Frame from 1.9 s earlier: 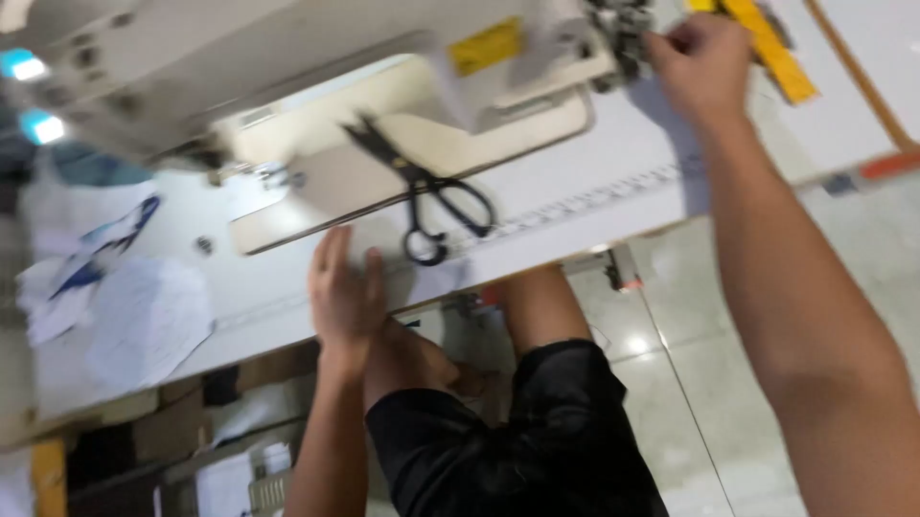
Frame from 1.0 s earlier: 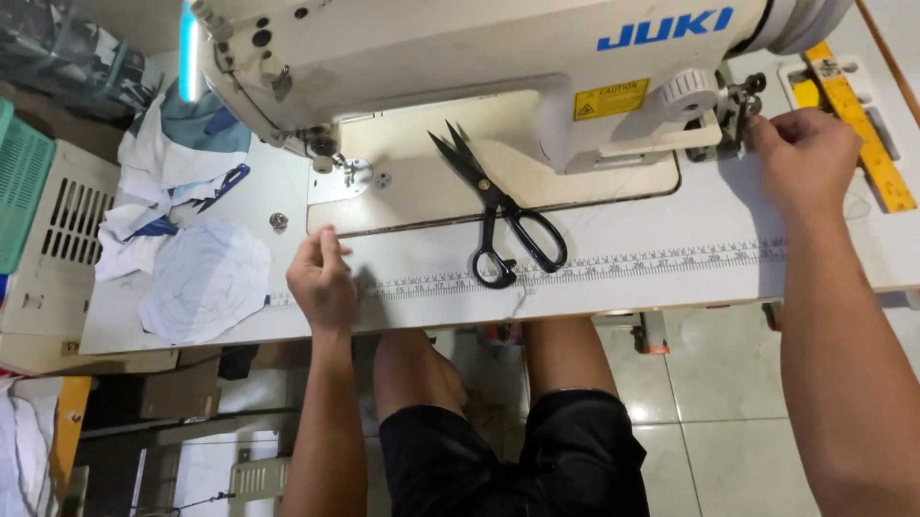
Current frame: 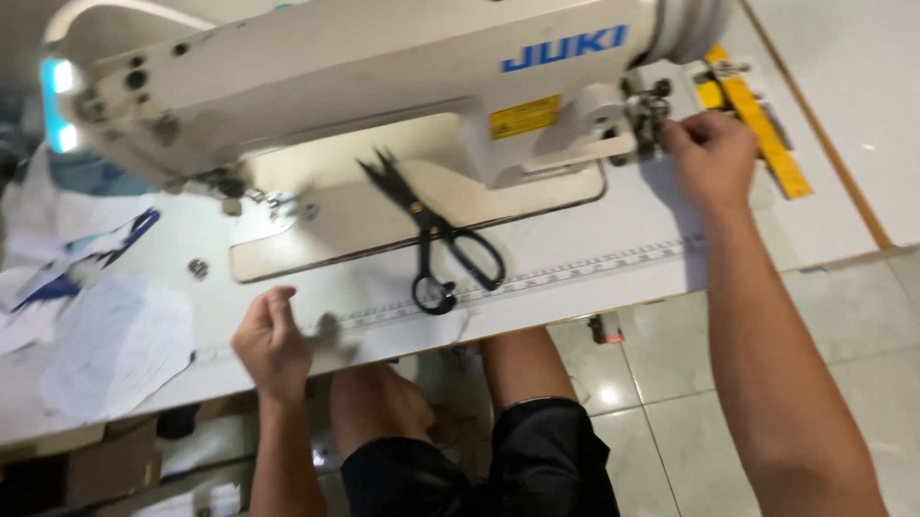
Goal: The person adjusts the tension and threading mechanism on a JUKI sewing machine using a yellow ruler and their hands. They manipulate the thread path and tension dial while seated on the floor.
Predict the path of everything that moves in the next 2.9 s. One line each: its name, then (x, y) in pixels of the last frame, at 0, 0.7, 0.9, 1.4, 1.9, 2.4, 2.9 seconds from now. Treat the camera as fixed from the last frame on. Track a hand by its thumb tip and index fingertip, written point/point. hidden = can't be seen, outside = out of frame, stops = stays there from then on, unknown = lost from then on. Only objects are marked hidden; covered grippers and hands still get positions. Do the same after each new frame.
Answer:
right hand: (669, 127)/(672, 134) (658, 121)/(664, 135) (655, 121)/(663, 136) (654, 125)/(659, 135) (659, 124)/(665, 134) (652, 119)/(655, 131) (653, 118)/(657, 131)

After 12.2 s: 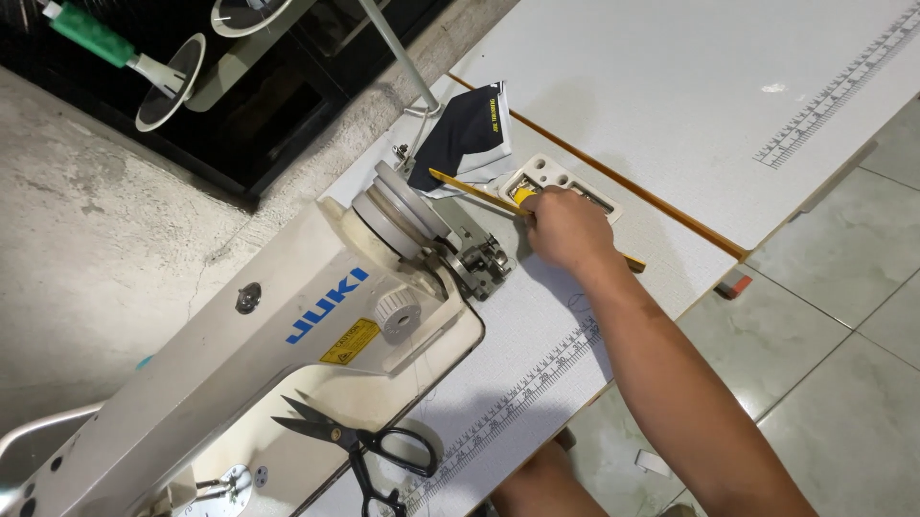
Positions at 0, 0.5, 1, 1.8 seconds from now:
yellow ruler: (535, 218) (535, 216) (552, 219) (520, 240)
right hand: (539, 226)/(530, 229) (534, 224)/(524, 221) (544, 228)/(532, 222) (515, 264)/(493, 225)

